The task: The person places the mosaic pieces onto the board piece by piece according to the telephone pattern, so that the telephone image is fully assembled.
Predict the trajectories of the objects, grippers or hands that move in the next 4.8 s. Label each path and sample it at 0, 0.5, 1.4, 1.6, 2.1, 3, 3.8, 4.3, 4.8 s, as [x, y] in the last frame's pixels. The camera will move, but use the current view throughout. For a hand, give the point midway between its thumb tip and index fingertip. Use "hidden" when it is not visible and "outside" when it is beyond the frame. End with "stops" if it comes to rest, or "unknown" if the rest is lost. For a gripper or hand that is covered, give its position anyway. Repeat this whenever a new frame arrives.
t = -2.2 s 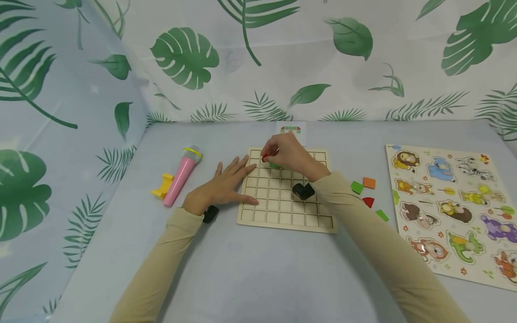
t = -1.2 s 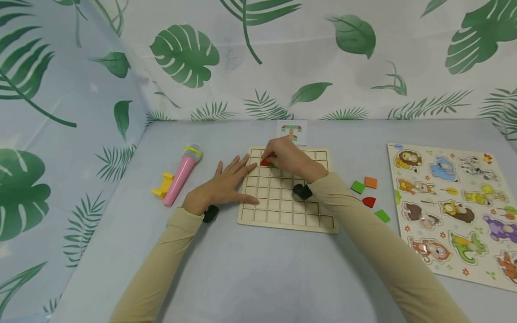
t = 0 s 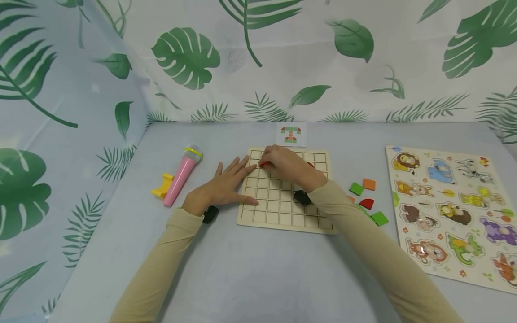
green square tile: [356, 188] [356, 188] [356, 186] [356, 187] [356, 187] [354, 185] [310, 173] stops
right hand: [271, 167] [312, 172] [356, 191] [357, 190] [359, 189] [361, 187] [319, 172] stops

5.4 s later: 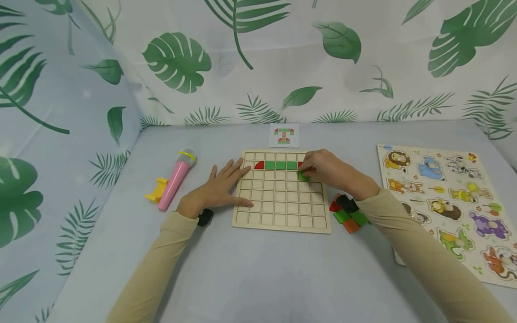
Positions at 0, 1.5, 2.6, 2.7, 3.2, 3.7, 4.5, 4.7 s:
green square tile: hidden [372, 215] [365, 208] [357, 199] [291, 170] [261, 168] [258, 173] [258, 173]
right hand: [309, 175] [361, 209] [370, 209] [362, 201] [299, 171] [269, 168] [265, 170] [264, 170]

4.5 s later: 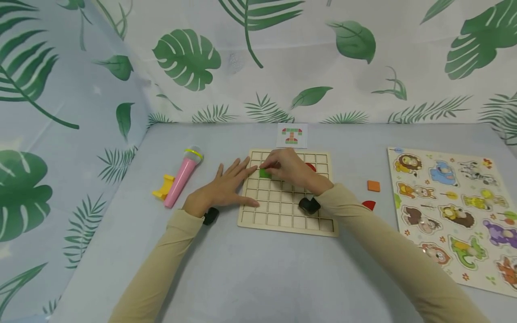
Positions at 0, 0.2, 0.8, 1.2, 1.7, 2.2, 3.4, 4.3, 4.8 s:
orange square tile: [373, 186] [373, 186] [373, 186] [373, 186] [373, 186] [373, 186] [374, 187] [293, 170] [288, 176]
right hand: [272, 170] [272, 170] [271, 172] [272, 174] [288, 175] [360, 179] [379, 188] [300, 171] [294, 174]

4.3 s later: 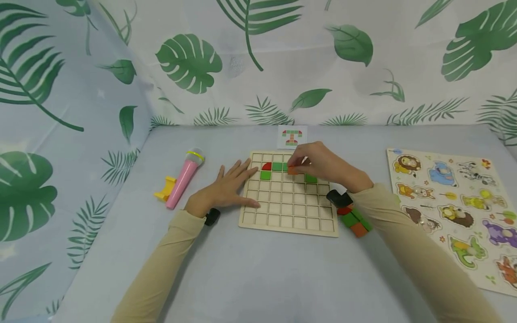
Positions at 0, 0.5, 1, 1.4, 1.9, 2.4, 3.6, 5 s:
right hand: [300, 171] [294, 175] [294, 176] [294, 175] [294, 176] [296, 179] [332, 185] [357, 198]

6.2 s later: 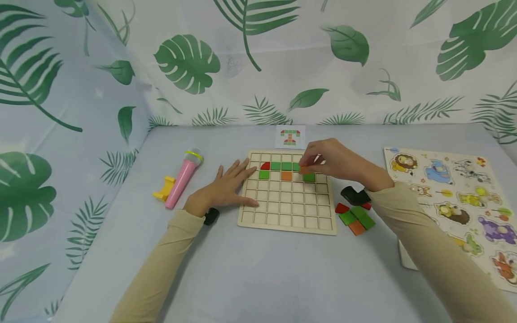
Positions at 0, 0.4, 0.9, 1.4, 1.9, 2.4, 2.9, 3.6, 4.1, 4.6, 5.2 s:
orange square tile: [305, 170] [287, 181] [286, 185] stops
orange square tile: [357, 228] [357, 228] [357, 228] [357, 228] [357, 228] [357, 228] [357, 228] [357, 228] [357, 228] [357, 227] [355, 216]
right hand: [311, 172] [294, 181] [292, 185] [292, 185] [292, 185] [293, 188] [323, 193] [348, 208] [350, 210] [361, 232] [357, 220]

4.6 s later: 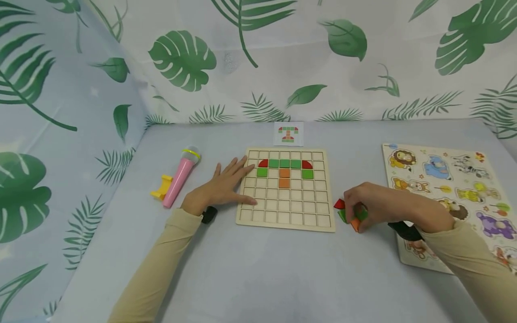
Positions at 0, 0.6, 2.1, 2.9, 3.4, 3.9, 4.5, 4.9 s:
orange square tile: [355, 224] [353, 214] [328, 195] [284, 191] stops
right hand: [360, 229] [355, 218] [334, 198] [291, 190] [289, 192] [290, 193] [322, 174] [343, 187]

